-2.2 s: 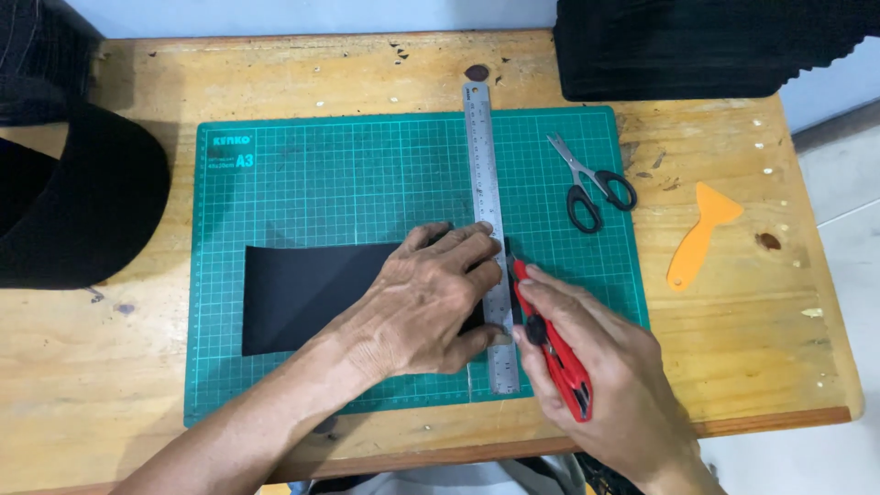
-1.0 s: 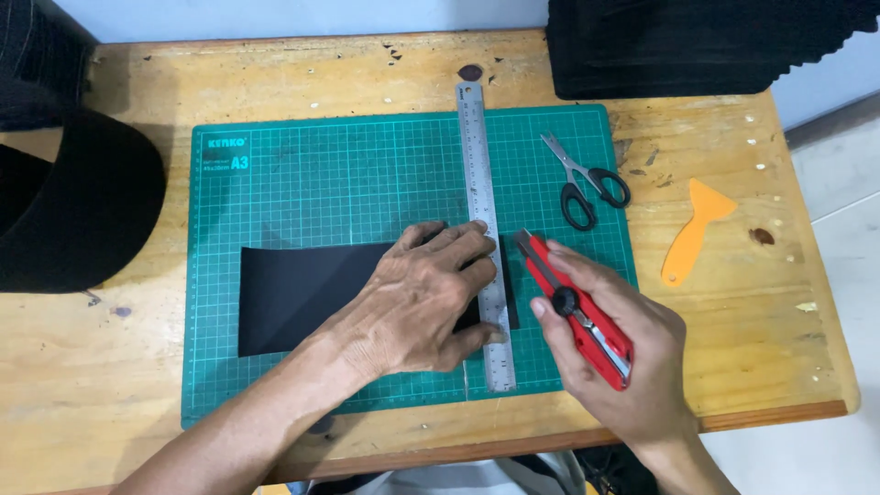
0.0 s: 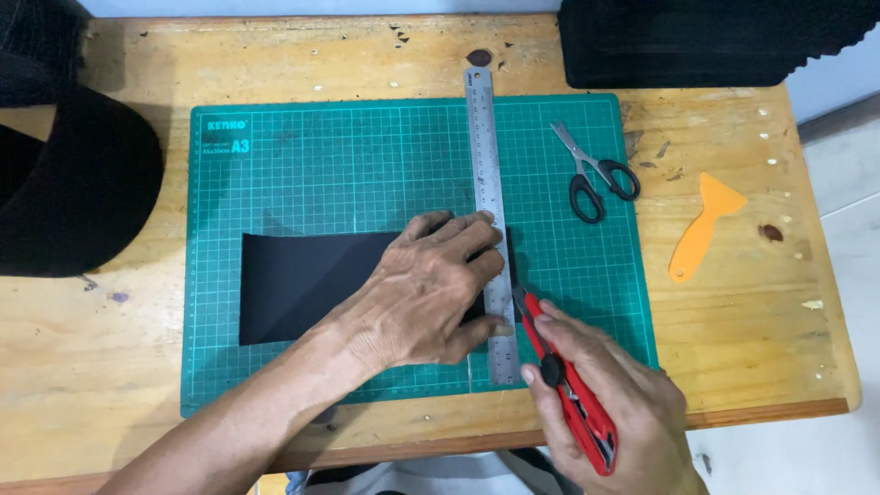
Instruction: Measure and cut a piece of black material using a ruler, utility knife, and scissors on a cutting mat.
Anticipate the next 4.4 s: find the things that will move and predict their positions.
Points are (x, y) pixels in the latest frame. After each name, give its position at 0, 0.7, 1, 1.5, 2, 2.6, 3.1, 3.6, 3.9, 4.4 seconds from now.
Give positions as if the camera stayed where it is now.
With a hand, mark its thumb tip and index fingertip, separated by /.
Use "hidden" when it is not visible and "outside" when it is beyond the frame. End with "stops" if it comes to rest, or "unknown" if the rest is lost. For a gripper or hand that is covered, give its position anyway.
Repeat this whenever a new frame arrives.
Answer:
black rectangular fabric piece: (344, 278) (347, 277) (346, 278) (347, 276) (346, 276) (348, 276) (339, 269) (332, 266) (334, 262) (333, 250)
red utility knife: (564, 378) (617, 329) (568, 298) (565, 298) (576, 407) (661, 378) (683, 248) stops
thin black fabric offcut: (512, 268) (512, 268) (512, 268) (512, 268) (512, 268) (512, 268) (512, 268) (525, 273) (542, 251) (540, 279)
left hand: (502, 333)/(493, 271) (503, 336)/(495, 270) (502, 335)/(496, 269) (502, 335)/(499, 264) (505, 334)/(491, 271) (507, 331)/(495, 265) (486, 336)/(494, 237) (480, 331)/(490, 249) (475, 328)/(484, 256) (464, 307)/(461, 267)
right hand: (529, 370)/(540, 322) (562, 317)/(578, 266) (525, 289)/(536, 242) (523, 292)/(531, 246) (531, 394)/(537, 339) (598, 357)/(618, 302) (552, 315)/(561, 294) (525, 309)/(530, 284) (576, 272)/(573, 266) (556, 255)/(568, 228)

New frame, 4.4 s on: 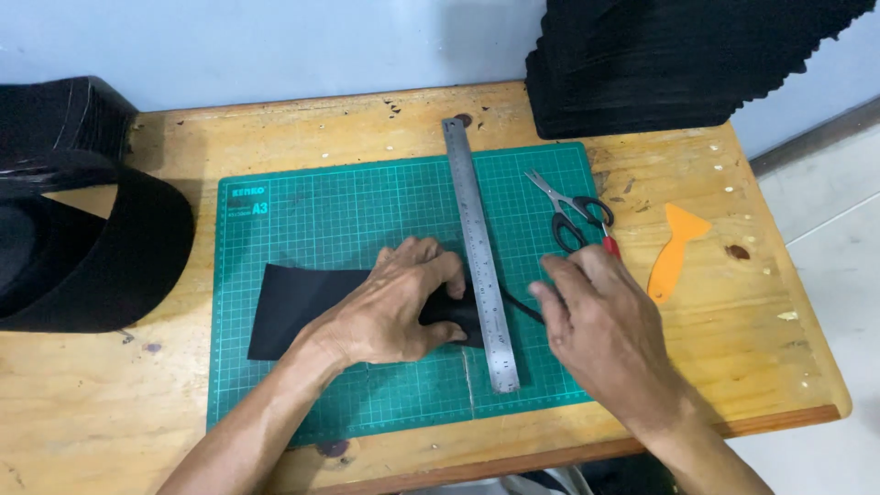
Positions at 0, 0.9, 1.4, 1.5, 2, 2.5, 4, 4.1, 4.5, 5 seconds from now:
black rectangular fabric piece: (338, 293) (354, 333) (345, 328) (346, 325) (340, 326) (348, 335) (335, 321) (320, 322) (316, 319) (319, 310)
steel ruler: (480, 254) (474, 199) stops
black-handled scissors: (567, 206) (561, 206) (525, 187) (501, 212) (459, 283) (457, 282) (484, 223) (493, 218) (471, 236) (470, 275)
thin black fabric offcut: (524, 307) (452, 257) (429, 255) (427, 251) hidden hidden (381, 269) (381, 269) (412, 249) hidden
left hand: (459, 338)/(453, 301) (419, 271)/(409, 260) (409, 243)/(417, 234) (401, 243)/(411, 240) (396, 219)/(395, 233) (414, 232)/(412, 246) (384, 247)/(381, 234) (375, 246)/(372, 240) (372, 244)/(365, 227) (368, 245)/(364, 200)
right hand: (535, 284)/(543, 260) (556, 233)/(585, 201) (540, 215)/(557, 185) (501, 250)/(518, 224) (462, 301)/(484, 333) (454, 305)/(472, 320) (456, 256)/(475, 235) (462, 253)/(463, 248) (475, 264)/(500, 215) (500, 304)/(494, 253)

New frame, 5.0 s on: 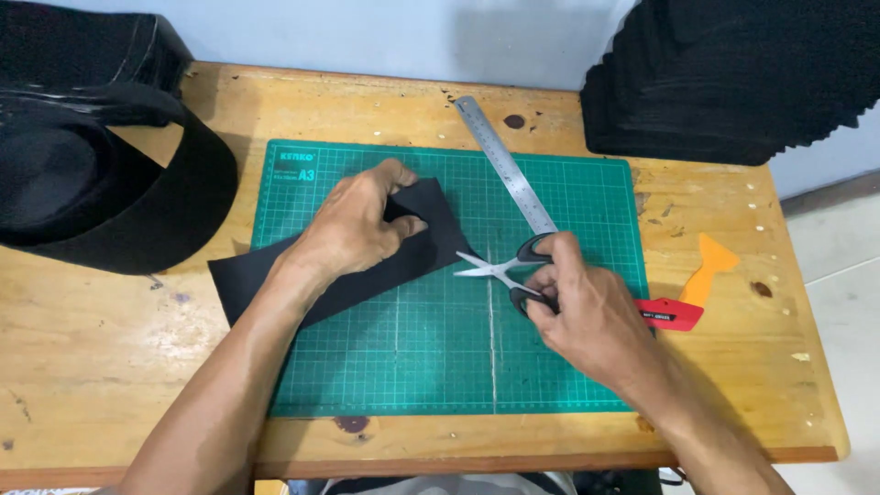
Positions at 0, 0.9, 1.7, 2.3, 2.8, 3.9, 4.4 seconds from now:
black rectangular fabric piece: (355, 286) (428, 270) (336, 243) (448, 228) (431, 201) (410, 274) (426, 285)
black-handled scissors: (507, 274) (682, 351) (561, 429) (562, 229) (571, 190) (519, 230) (521, 232)
left hand: (414, 228)/(414, 184) (444, 225)/(453, 213) (480, 288)/(449, 224) (479, 265)/(464, 186) (457, 228)/(429, 163) (447, 193)/(458, 206) (486, 257)/(466, 226)
right hand: (535, 306)/(536, 255) (697, 391)/(744, 349) (537, 458)/(570, 390) (539, 252)/(560, 213) (553, 212)/(549, 169) (485, 269)/(501, 224) (482, 250)/(506, 219)

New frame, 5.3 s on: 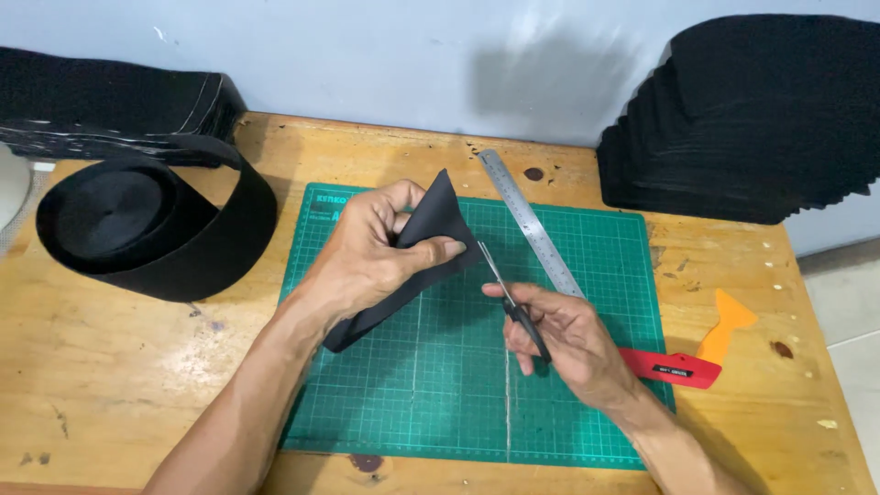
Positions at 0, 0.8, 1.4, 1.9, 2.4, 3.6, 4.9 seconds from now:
left hand: (451, 250)/(439, 231) (451, 245)/(427, 241) (451, 248)/(431, 243) (453, 250)/(430, 247) (457, 255)/(440, 249) (457, 248)/(429, 239) (462, 255)/(436, 245)

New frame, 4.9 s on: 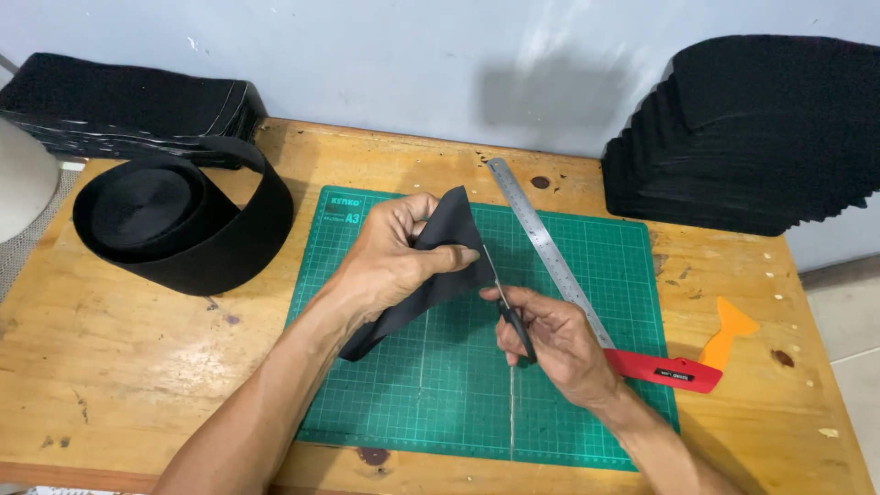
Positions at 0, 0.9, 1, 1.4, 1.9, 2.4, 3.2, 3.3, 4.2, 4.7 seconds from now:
black rectangular fabric piece: (428, 293) (426, 291) (426, 292) (432, 298) (435, 301) (429, 295) (440, 311) (446, 316) (428, 304) (431, 305)
black-handled scissors: (506, 302) (506, 304) (506, 304) (506, 302) (505, 300) (506, 304) (547, 277) (549, 278) (509, 303) (510, 304)
left hand: (472, 255)/(448, 244) (473, 253)/(446, 245) (472, 254)/(443, 246) (481, 261)/(464, 249) (481, 262)/(467, 252) (470, 255)/(457, 243) (490, 272)/(475, 260) (495, 279)/(482, 267) (474, 248)/(463, 233) (478, 252)/(458, 241)
right hand: (528, 332)/(485, 292) (530, 338)/(486, 300) (520, 336)/(486, 296) (494, 334)/(488, 296) (495, 332)/(490, 292) (498, 335)/(489, 294) (518, 301)/(521, 264) (515, 302)/(527, 263) (503, 331)/(498, 298) (505, 335)/(491, 291)

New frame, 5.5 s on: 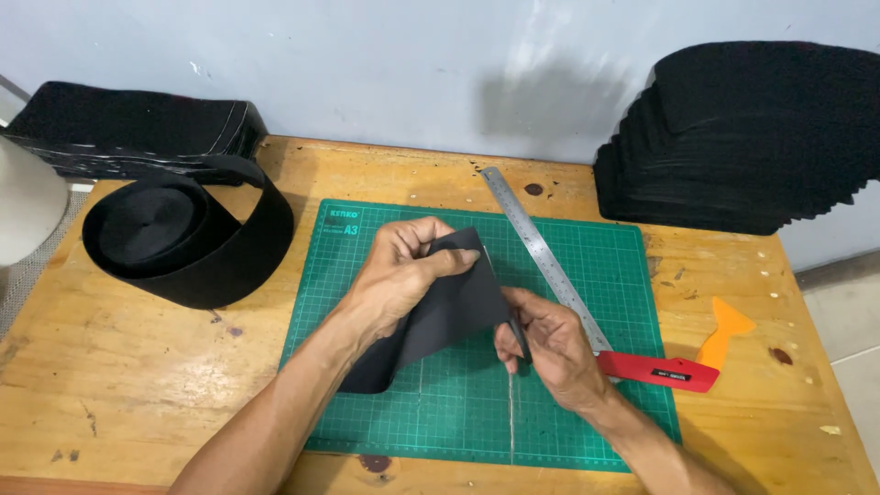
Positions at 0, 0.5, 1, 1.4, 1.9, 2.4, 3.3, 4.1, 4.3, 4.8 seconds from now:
black rectangular fabric piece: (428, 318) (428, 317) (431, 321) (433, 320) (431, 323) (433, 324) (434, 325) (429, 319) (430, 337) (436, 360)
black-handled scissors: (507, 308) (505, 308) (509, 310) (510, 310) (510, 311) (509, 311) (510, 311) (525, 294) (545, 279) (545, 280)
left hand: (474, 254)/(459, 260) (471, 254)/(460, 262) (478, 255)/(470, 264) (477, 253)/(465, 267) (479, 258)/(470, 269) (481, 261)/(472, 270) (478, 260)/(479, 267) (470, 247)/(465, 244) (485, 267)/(480, 262) (498, 309)/(496, 311)
right hand: (504, 332)/(489, 288) (501, 333)/(490, 291) (496, 337)/(482, 295) (499, 334)/(483, 296) (502, 334)/(486, 290) (502, 328)/(485, 286) (498, 334)/(491, 293) (516, 315)/(506, 287) (522, 302)/(527, 263) (520, 307)/(549, 252)

